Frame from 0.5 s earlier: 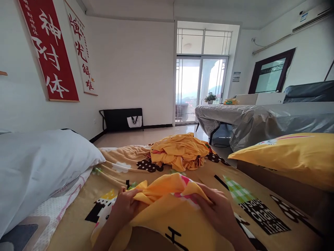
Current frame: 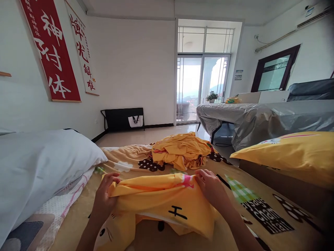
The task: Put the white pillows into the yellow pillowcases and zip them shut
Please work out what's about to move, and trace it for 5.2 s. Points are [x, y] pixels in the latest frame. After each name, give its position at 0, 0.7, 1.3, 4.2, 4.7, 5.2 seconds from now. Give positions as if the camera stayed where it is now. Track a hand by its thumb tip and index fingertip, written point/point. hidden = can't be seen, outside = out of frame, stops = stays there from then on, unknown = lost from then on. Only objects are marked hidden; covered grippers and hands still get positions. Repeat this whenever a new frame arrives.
yellow rabbit-print pillowcase: [159, 202] [161, 210] [157, 215] [158, 170] [162, 180] [169, 195]
left hand: [117, 192]/[121, 183] [142, 216]/[147, 223] [114, 197]/[112, 199] unknown
right hand: [196, 174]/[193, 175] [172, 200]/[169, 192] [180, 189]/[180, 194] outside unknown

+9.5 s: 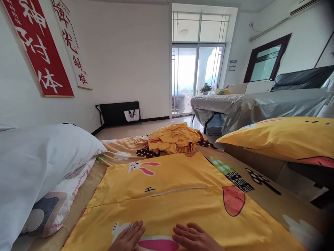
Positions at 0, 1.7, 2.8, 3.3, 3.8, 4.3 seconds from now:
right hand: [185, 245]/[173, 233] [208, 199]/[205, 186] [186, 157]/[187, 156] [173, 156]/[172, 154] [163, 165]/[162, 165] [186, 161]/[185, 157]

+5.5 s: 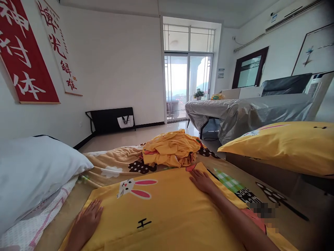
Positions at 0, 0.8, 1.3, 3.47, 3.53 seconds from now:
yellow rabbit-print pillowcase: [159, 220] [159, 220] [160, 220] [168, 209] [167, 206]
left hand: [97, 213]/[100, 203] [92, 241]/[96, 223] [108, 227]/[114, 214] [151, 204]/[152, 189] [147, 215]/[150, 198]
right hand: [191, 177]/[191, 171] [201, 192]/[199, 182] [192, 197]/[190, 201] [161, 243]/[161, 243] [162, 241]/[160, 238]

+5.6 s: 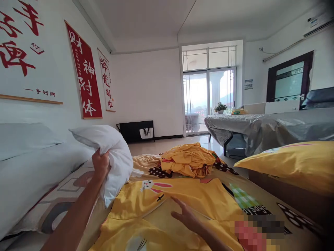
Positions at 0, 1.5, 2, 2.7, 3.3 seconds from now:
yellow rabbit-print pillowcase: [170, 220] hidden [129, 203] stops
white pillow: hidden hidden [191, 182] [198, 188] [191, 193]

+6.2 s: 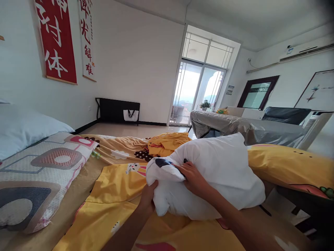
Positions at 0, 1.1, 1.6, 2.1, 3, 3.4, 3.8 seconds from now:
white pillow: [211, 174] [211, 175] [209, 163] [207, 181] [200, 179] [198, 180] [199, 181]
right hand: [184, 177]/[170, 165] [171, 189]/[165, 177] [190, 145]/[191, 148] [164, 177]/[163, 178] [169, 173]/[167, 172] [164, 180]/[158, 161] [177, 208]/[160, 165]

